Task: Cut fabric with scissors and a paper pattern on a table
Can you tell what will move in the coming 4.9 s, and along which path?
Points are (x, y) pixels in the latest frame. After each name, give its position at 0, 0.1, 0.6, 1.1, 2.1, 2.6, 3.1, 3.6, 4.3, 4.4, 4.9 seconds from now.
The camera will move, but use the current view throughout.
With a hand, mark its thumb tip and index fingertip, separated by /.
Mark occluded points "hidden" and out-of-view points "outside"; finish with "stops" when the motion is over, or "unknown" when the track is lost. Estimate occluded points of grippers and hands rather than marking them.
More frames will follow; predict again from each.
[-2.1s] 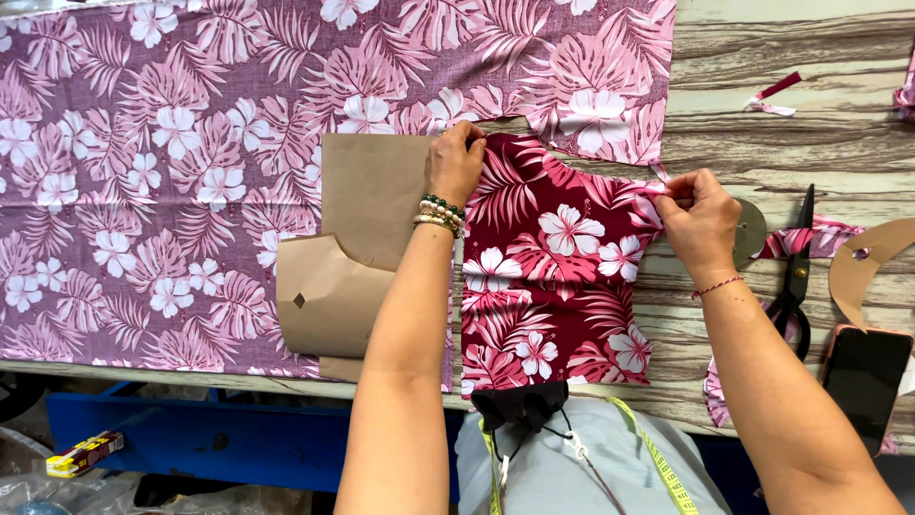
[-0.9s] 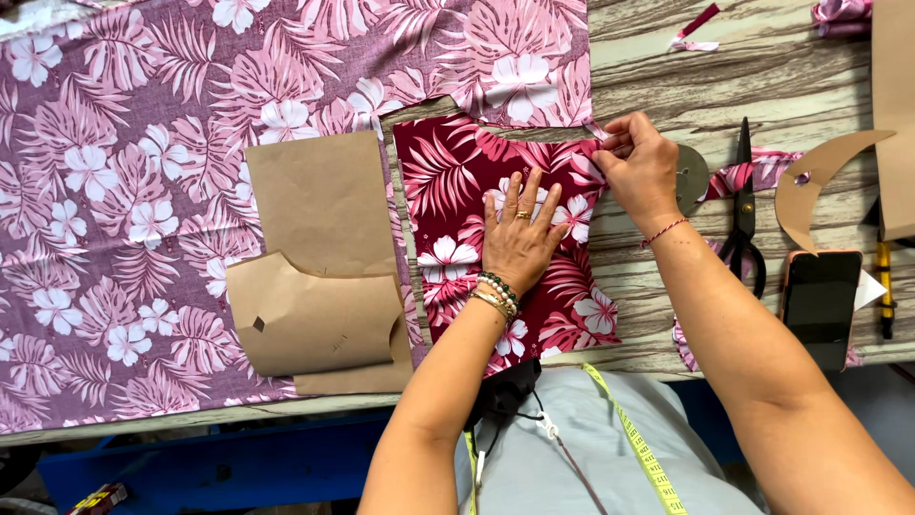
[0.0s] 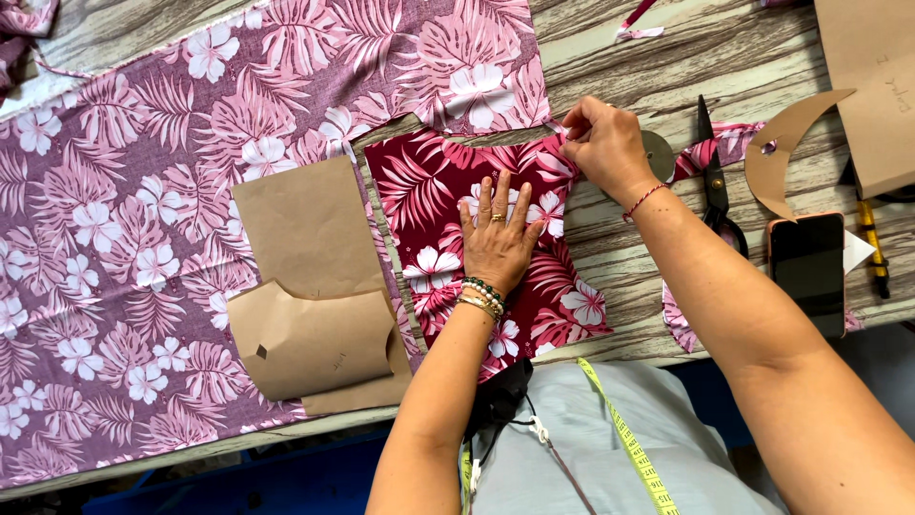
dark red floral fabric piece: (479, 243) (480, 245) (482, 240) (485, 247) (471, 232) (473, 259) (475, 197) (489, 236) (475, 238) stops
left hand: (543, 224)/(529, 185) (543, 223)/(529, 184) (561, 251)/(553, 227) (548, 244)/(546, 235) (482, 287)/(489, 279) (486, 364)/(481, 360) (426, 224)/(429, 223) (458, 296)/(457, 299) (547, 255)/(548, 228) (539, 228)/(538, 206) (544, 208)/(540, 203)
right hand: (569, 148)/(568, 126) (574, 147)/(569, 129) (584, 239)/(591, 232) (569, 261)/(567, 245) (547, 205)/(526, 191) (534, 218)/(522, 208) (537, 178)/(534, 172) (569, 272)/(557, 273) (635, 244)/(627, 239) (618, 238)/(618, 233) (581, 234)/(589, 231)

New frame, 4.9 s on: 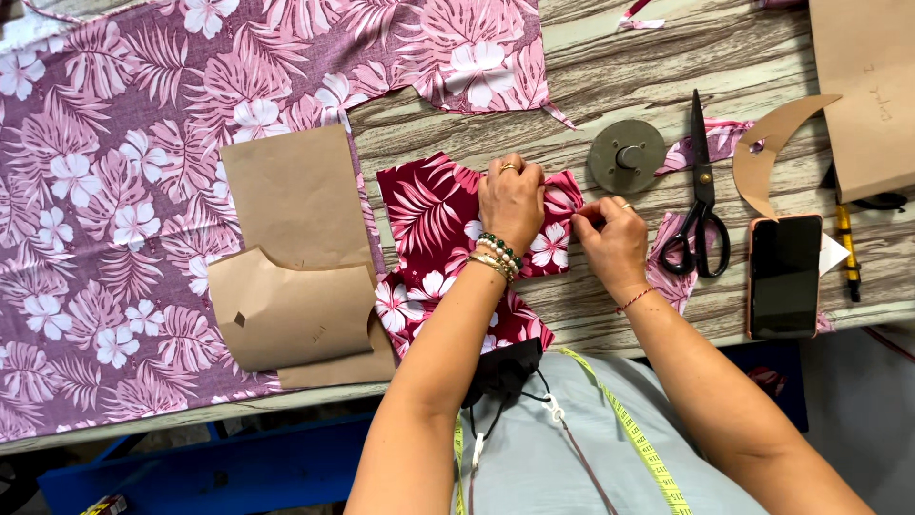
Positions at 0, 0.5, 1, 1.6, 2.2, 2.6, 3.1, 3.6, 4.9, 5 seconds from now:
crescent-shaped brown paper pattern: (756, 150) (756, 150) (756, 150) (773, 131) (583, 272) (586, 257) (563, 239) stops
left hand: (540, 192)/(536, 186) (539, 189)/(534, 184) (571, 227)/(576, 207) (585, 247)/(575, 197) (567, 254)/(571, 244) (566, 272)/(572, 263) (551, 256)/(551, 245) (545, 251)/(543, 242) stops
right hand: (575, 220)/(583, 217) (580, 212)/(599, 198) (591, 203)/(608, 192) (752, 145)/(784, 141) (587, 297)/(587, 287) (582, 277)/(599, 271) (568, 248)/(588, 227) (571, 242)/(590, 220) (574, 238)/(585, 225) (572, 238)/(582, 226)

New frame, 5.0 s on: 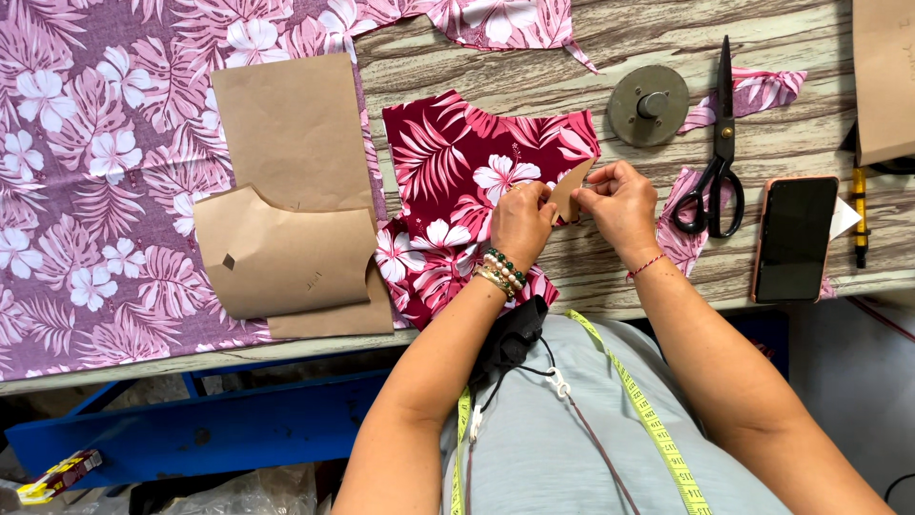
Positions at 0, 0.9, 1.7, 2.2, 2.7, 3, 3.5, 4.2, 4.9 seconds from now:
round metal fabric weight: (648, 104) (648, 104) (648, 104) (650, 133) (604, 210) (606, 209) (652, 179) stops
left hand: (552, 207)/(547, 197) (554, 209)/(560, 204) (547, 214)/(562, 196) (551, 213)/(563, 198) stops
right hand: (581, 193)/(592, 181) (578, 196)/(588, 185) (652, 113)/(693, 90) (644, 140)/(658, 128) (593, 213)/(610, 203) (596, 213)/(613, 203) (621, 196)/(619, 192) (582, 216)/(584, 213) (645, 188)/(667, 172)

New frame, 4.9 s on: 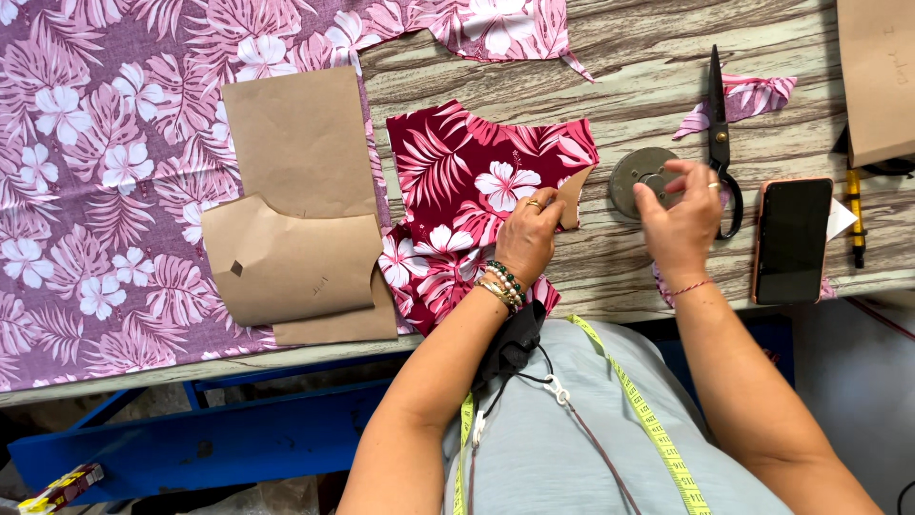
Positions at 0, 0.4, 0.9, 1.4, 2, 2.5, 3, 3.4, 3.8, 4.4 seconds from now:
round metal fabric weight: (646, 183) (636, 195) (599, 209) (607, 211) stops
black tailor scissors: (718, 147) (718, 147) (718, 147) (721, 154) (745, 220) (537, 339) (519, 314) (525, 303) (522, 303) (520, 297)
left hand: (549, 219)/(563, 208) (549, 219)/(562, 209) (550, 211)/(560, 203) (533, 242)/(519, 236) (525, 241)/(516, 241) (527, 243)/(523, 238) stops
right hand: (641, 190)/(661, 175) (630, 201)/(647, 189) (598, 220)/(616, 200) (693, 213)/(726, 198) (731, 271)/(737, 245) (566, 369)/(573, 373) (541, 338)/(549, 349) (540, 335)/(546, 351) (535, 333)/(540, 351) (511, 316)/(511, 340)

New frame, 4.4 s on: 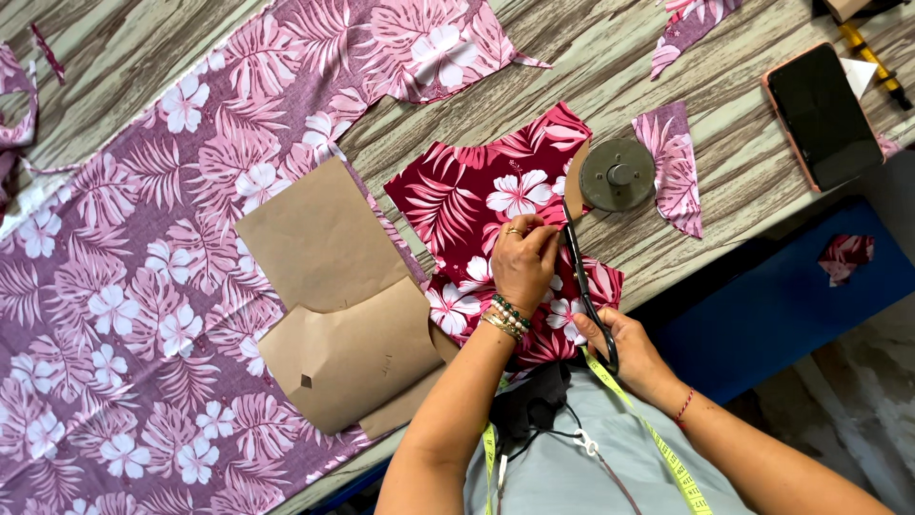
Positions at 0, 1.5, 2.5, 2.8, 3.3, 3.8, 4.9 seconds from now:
dark red floral fabric piece: (486, 186) (488, 184) (494, 183) (504, 186) stops
black tailor scissors: (583, 283) (553, 259) (550, 231) (550, 231) (548, 230) (546, 224) (555, 200)
left hand: (557, 233)/(554, 233) (545, 232)/(545, 230) (507, 188)/(506, 179) (521, 151)/(507, 141) (513, 152)/(503, 152) stops
right hand: (576, 315)/(587, 339) (528, 276)/(531, 304) (525, 245)/(522, 276) (527, 244)/(522, 274) (523, 244)/(521, 274) (519, 241)/(515, 271) (525, 211)/(518, 243)

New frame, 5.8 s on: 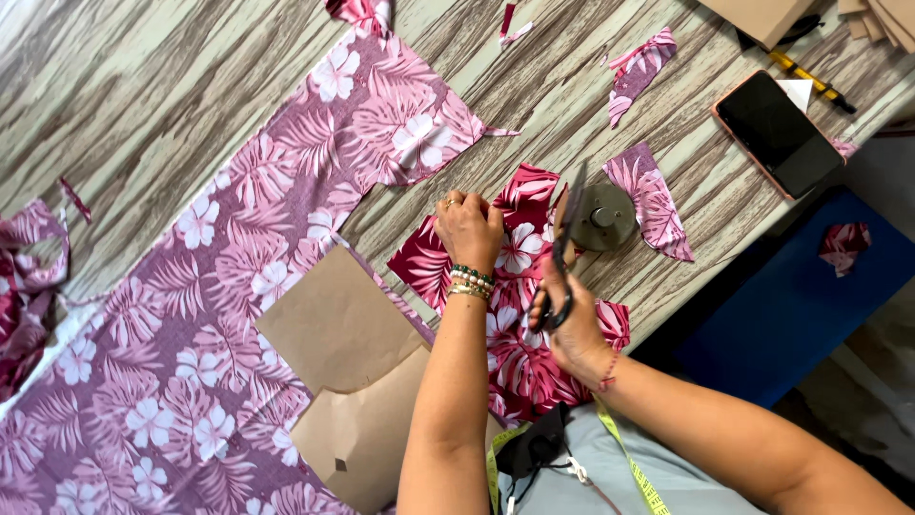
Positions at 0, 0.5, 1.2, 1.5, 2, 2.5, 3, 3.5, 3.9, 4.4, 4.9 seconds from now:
dark red floral fabric piece: (490, 243) (478, 255) (487, 259) (487, 259) (486, 264) (480, 256) (487, 256) stops
dark red floral fabric piece: (536, 355) (536, 355) (536, 355) (536, 355) (535, 352) (540, 343) (553, 333) stops
crescent-shaped brown paper pattern: (562, 222) (562, 222) (568, 233) (601, 226) stops
round metal fabric weight: (602, 217) (602, 217) (604, 219) (634, 171) (638, 191) stops
black tailor scissors: (562, 246) (688, 164) (689, 184) stops
left hand: (490, 212)/(484, 215) (561, 276)/(544, 269) (586, 265)/(575, 264) (614, 268)/(604, 263) (520, 391)/(500, 395) (511, 405)/(489, 416) (434, 296)/(413, 291) (474, 229)/(483, 208) (431, 241)/(437, 241) (482, 221)/(476, 205) (479, 218)/(478, 217)
right hand: (546, 258)/(542, 287) (674, 208)/(714, 206) (607, 230)/(602, 211) (632, 177)/(633, 157) (539, 210)/(540, 176) (536, 197)/(531, 186) (543, 193)/(537, 181) (536, 210)/(527, 199) (527, 189)/(519, 177) (528, 195)/(520, 189) (537, 198)/(532, 191)

